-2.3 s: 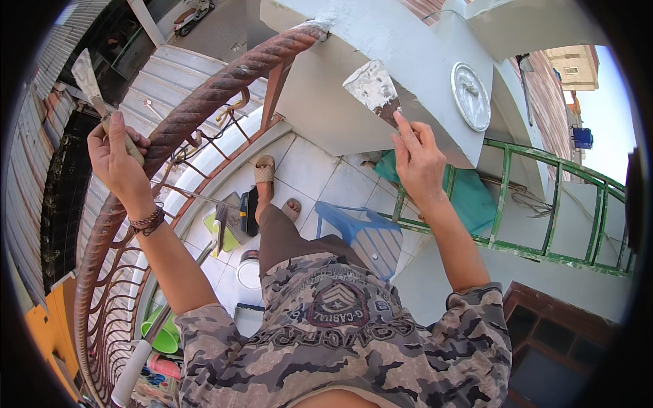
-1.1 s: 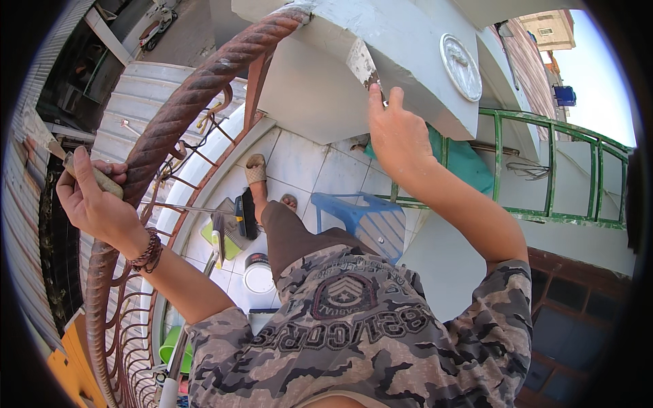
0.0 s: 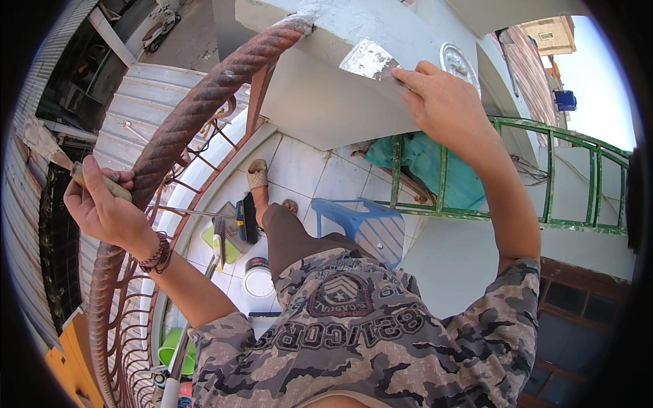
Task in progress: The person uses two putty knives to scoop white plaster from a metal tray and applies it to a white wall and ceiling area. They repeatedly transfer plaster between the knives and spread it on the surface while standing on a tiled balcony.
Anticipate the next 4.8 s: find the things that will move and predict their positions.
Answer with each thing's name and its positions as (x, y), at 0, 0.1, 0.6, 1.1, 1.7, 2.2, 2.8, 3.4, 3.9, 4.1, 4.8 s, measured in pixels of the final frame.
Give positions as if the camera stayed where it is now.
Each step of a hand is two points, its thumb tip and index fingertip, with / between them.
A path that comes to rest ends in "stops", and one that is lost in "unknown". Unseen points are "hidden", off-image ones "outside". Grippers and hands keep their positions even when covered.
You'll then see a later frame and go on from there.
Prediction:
wide putty knife with pale wooden handle: (390, 70) (404, 83) (398, 69) (451, 145) (354, 93) (374, 77) (373, 75) (373, 79) (371, 90) (368, 79) (361, 72)
right hand: (413, 92)/(401, 74) (425, 104)/(415, 85) (420, 85)/(410, 69) (457, 167)/(460, 152) (365, 118)/(365, 99) (385, 96)/(398, 98) (387, 92)/(397, 93) (389, 96)/(396, 96) (395, 112)/(397, 93) (391, 101)/(390, 81) (392, 98)/(380, 77)

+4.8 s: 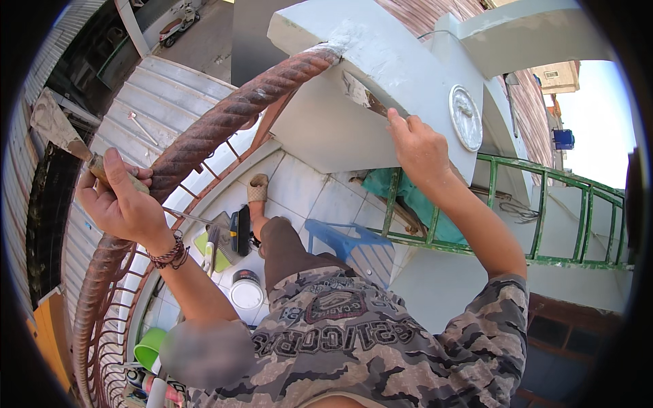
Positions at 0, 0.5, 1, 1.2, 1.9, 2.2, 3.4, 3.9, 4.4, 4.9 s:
wide putty knife with pale wooden handle: (375, 106) (389, 103) (427, 158) (429, 186) (419, 195) (416, 205) (420, 219) (436, 200) (413, 104) (378, 98)
narrower putty knife with worn wooden handle: (86, 154) (88, 153) (126, 160) (275, 200) (319, 217) (319, 214) (299, 216) (243, 216) (94, 159) (109, 141)
left hand: (110, 149)/(104, 160) (111, 148)/(107, 159) (153, 169)/(142, 172) (286, 227)/(263, 222) (317, 250)/(294, 246) (312, 251)/(291, 241) (289, 237)/(274, 242) (212, 221)/(212, 224) (118, 165)/(112, 176) (127, 144)/(120, 152)
right hand: (400, 134)/(392, 113) (406, 128)/(409, 111) (436, 195)/(438, 173) (433, 215)/(431, 197) (431, 229)/(433, 205) (428, 235)/(430, 213) (455, 245)/(433, 224) (463, 221)/(436, 207) (440, 140)/(432, 113) (402, 137)/(395, 102)

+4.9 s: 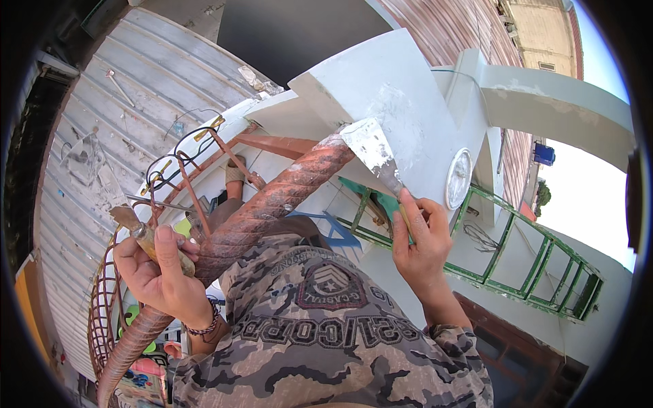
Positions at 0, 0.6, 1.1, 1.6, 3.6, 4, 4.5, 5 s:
wide putty knife with pale wooden handle: (391, 178) (400, 186) (392, 182) (379, 214) (441, 305) (389, 301) (423, 264) (445, 231)
narrower putty knife with worn wooden handle: (131, 222) (141, 228) (139, 218) (134, 216) (438, 272) (378, 297) (334, 212) (423, 161)
left hand: (156, 230)/(145, 230) (166, 236)/(153, 237) (164, 227)/(155, 231) (158, 222)/(151, 229) (430, 276)/(426, 273) (368, 307)/(363, 296) (329, 242)/(319, 241) (409, 192)/(408, 183)
right hand: (400, 217)/(405, 193) (412, 232)/(416, 200) (399, 230)/(404, 196) (389, 255)/(393, 228) (423, 313)/(424, 310) (366, 321)/(372, 311) (413, 284)/(413, 273) (436, 252)/(438, 243)

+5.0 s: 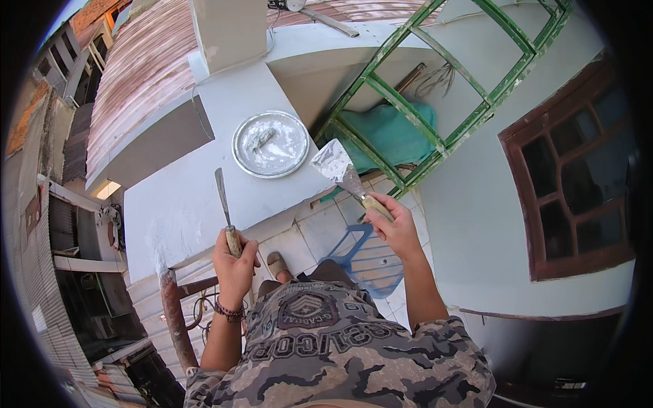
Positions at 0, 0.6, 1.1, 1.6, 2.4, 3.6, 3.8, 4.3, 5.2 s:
wide putty knife with pale wooden handle: (353, 185) (344, 114) (295, 93) (318, 102) (313, 100) (296, 100) (281, 97) (236, 88) (164, 101)
narrower putty knife with worn wooden handle: (228, 217) (220, 203) (231, 190) (212, 201) (248, 185) (295, 167) (286, 193) (263, 237) outside
left hand: (253, 241)/(243, 240) (248, 218)/(240, 220) (262, 192)/(255, 196) (239, 202)/(236, 209) (272, 180)/(274, 186) (321, 166)/(313, 177) (312, 191)/(302, 201) (286, 238)/(280, 244) outside
right hand: (368, 212)/(366, 197) (377, 112)/(373, 107) (296, 75)/(300, 85) (341, 92)/(328, 95) (330, 93)/(324, 98) (318, 87)/(311, 95) (306, 86)/(299, 96) (258, 82)/(244, 94) (180, 115)/(186, 106)

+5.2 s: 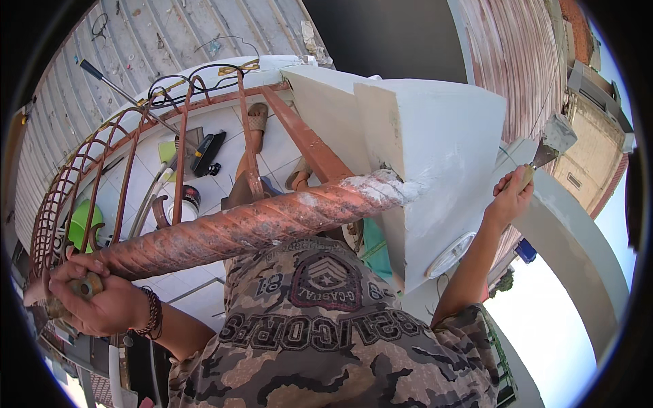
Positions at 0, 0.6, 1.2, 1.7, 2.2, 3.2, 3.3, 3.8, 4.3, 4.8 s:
wide putty knife with pale wooden handle: (542, 158) (537, 171) (537, 175) (534, 174) (535, 159) (542, 190) (535, 225) (478, 259) (475, 276) (486, 267)
narrower putty knife with worn wooden handle: (63, 291) (68, 343) (63, 335) (63, 334) (66, 343) (268, 240) (267, 244) (433, 242) (438, 229) (438, 214)
left hand: (71, 261)/(53, 266) (91, 318)/(72, 307) (86, 309)/(81, 298) (87, 307)/(91, 301) (85, 313)/(78, 294) (290, 253)/(281, 247) (290, 255)/(282, 248) (413, 262)/(410, 256) (422, 251)/(419, 244) (422, 236)/(420, 229)
right hand: (522, 170)/(521, 165) (518, 175)/(520, 181) (518, 178)/(518, 183) (517, 179)/(518, 187) (519, 165)/(521, 172) (527, 208)/(524, 193) (520, 243)/(519, 229) (470, 279)/(471, 271) (480, 292)/(489, 283) (506, 270)/(506, 263)

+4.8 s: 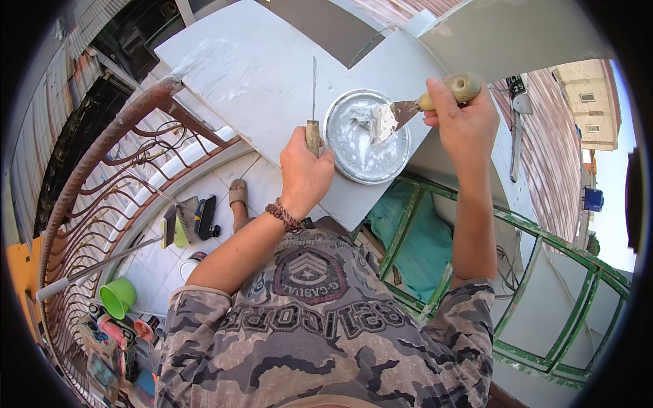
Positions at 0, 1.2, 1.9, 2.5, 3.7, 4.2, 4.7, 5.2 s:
wide putty knife with pale wooden handle: (412, 108) (399, 99) (399, 101) (395, 104) (392, 105) (380, 130) (441, 171) (404, 104)
narrower putty knife with worn wooden handle: (313, 112) (341, 103) (345, 112) (340, 121) (337, 124) (333, 124) (161, 100) (83, 119)
left hand: (324, 148)/(316, 143) (333, 142)/(331, 131) (330, 151)/(329, 138) (329, 154)/(329, 140) (327, 162)/(327, 153) (323, 164)/(328, 146) (188, 122)/(180, 120) (111, 122)/(106, 127)
right hand: (433, 80)/(442, 86) (420, 73)/(434, 83) (417, 73)/(432, 86) (414, 80)/(430, 95) (401, 86)/(412, 97) (401, 119)/(411, 122) (458, 192)/(452, 178) (446, 100)/(418, 86)

